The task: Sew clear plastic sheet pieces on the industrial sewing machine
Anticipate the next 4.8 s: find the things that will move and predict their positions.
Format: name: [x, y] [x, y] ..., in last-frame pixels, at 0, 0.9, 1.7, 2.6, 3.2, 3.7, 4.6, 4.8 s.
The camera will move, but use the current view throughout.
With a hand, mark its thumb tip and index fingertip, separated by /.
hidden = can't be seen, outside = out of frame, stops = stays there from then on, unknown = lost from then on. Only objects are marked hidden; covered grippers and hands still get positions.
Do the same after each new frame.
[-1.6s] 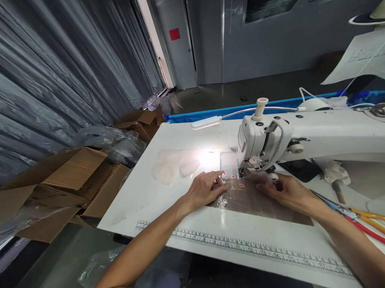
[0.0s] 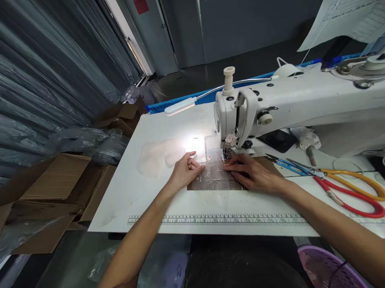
translucent plastic sheet piece: [215, 170] [216, 170] [217, 166] [218, 165] [218, 166] [218, 165] [216, 158] [216, 160]
left hand: [205, 168]/[197, 153] [207, 164]/[204, 154] [224, 166]/[224, 156] [224, 167]/[226, 155] [224, 168]/[225, 170] [225, 174]/[224, 169] [222, 165]/[220, 159] [223, 178]/[224, 175]
right hand: [233, 175]/[223, 171] [238, 183]/[226, 181] [237, 176]/[225, 169] [238, 176]/[224, 167] [238, 176]/[225, 168] [238, 176]/[225, 166] [244, 164]/[235, 158] [244, 164]/[235, 159]

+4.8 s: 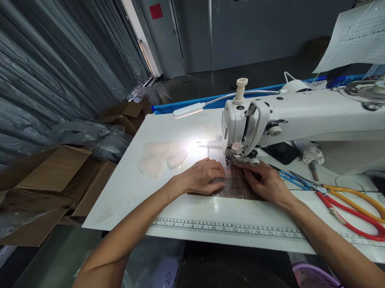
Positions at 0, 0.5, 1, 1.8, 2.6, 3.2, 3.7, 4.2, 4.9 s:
translucent plastic sheet piece: [219, 166] [219, 172] [221, 178] [224, 175] [224, 176] [223, 177] [224, 174] [221, 169] [219, 162]
left hand: [224, 185]/[225, 181] [225, 187]/[222, 186] [229, 190]/[227, 177] [223, 184]/[224, 186] [222, 185]/[225, 187] [220, 191]/[225, 191] [220, 191]/[224, 189] [222, 189]/[225, 182] [223, 186]/[226, 173]
right hand: [246, 172]/[237, 167] [243, 176]/[234, 170] [233, 185]/[231, 187] [237, 179]/[227, 168] [237, 181]/[227, 173] [236, 182]/[228, 173] [233, 177]/[228, 170] [234, 178]/[228, 170] [236, 180]/[228, 172]

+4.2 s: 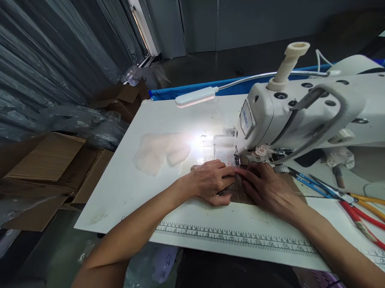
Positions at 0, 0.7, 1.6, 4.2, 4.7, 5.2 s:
translucent plastic sheet piece: [230, 170] [228, 161] [226, 149] [194, 116] [196, 104] [194, 106]
left hand: [231, 194]/[233, 185] [233, 190]/[235, 174] [236, 186]/[232, 164] [201, 130]/[199, 126] [204, 125]/[202, 114] [169, 151]/[163, 146]
right hand: [245, 182]/[238, 170] [248, 183]/[237, 173] [259, 172]/[249, 167] unknown

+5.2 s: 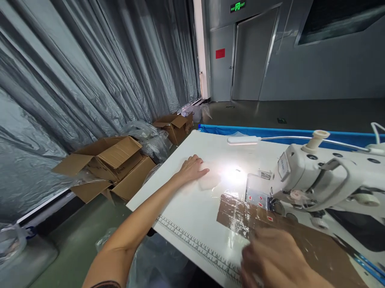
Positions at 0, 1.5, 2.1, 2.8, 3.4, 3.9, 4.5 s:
translucent plastic sheet piece: [202, 174] [264, 240] [271, 226] [252, 216] [255, 213] stops
left hand: [207, 172]/[202, 166] [247, 230]/[252, 216] [257, 211]/[254, 207] [250, 207]/[243, 191] [250, 209]/[242, 192] [250, 209]/[242, 192] [249, 197]/[245, 191]
right hand: [243, 265]/[247, 279] [286, 272]/[267, 256] [281, 227]/[287, 234] [271, 231]/[259, 217] [280, 231]/[264, 216] [283, 234]/[266, 219] [284, 243]/[265, 231]

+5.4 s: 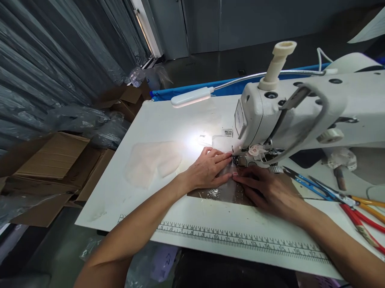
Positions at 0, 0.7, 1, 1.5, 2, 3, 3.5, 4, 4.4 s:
translucent plastic sheet piece: [225, 172] [225, 173] [225, 173] [225, 172] [226, 170] [228, 170] [228, 172] [228, 176] [228, 179]
left hand: [232, 176]/[235, 164] [234, 176]/[234, 164] [235, 177]/[233, 163] [231, 185]/[234, 176] [234, 177]/[232, 167] [226, 179]/[233, 180] [232, 186]/[232, 187] [232, 184]/[232, 185] [237, 190]/[236, 182]
right hand: [247, 186]/[233, 179] [246, 187]/[233, 180] [246, 187]/[233, 181] [245, 187]/[234, 178] [245, 185]/[234, 174] [243, 183]/[230, 176] [261, 165]/[252, 166] [242, 196]/[235, 181] [240, 187]/[237, 186]

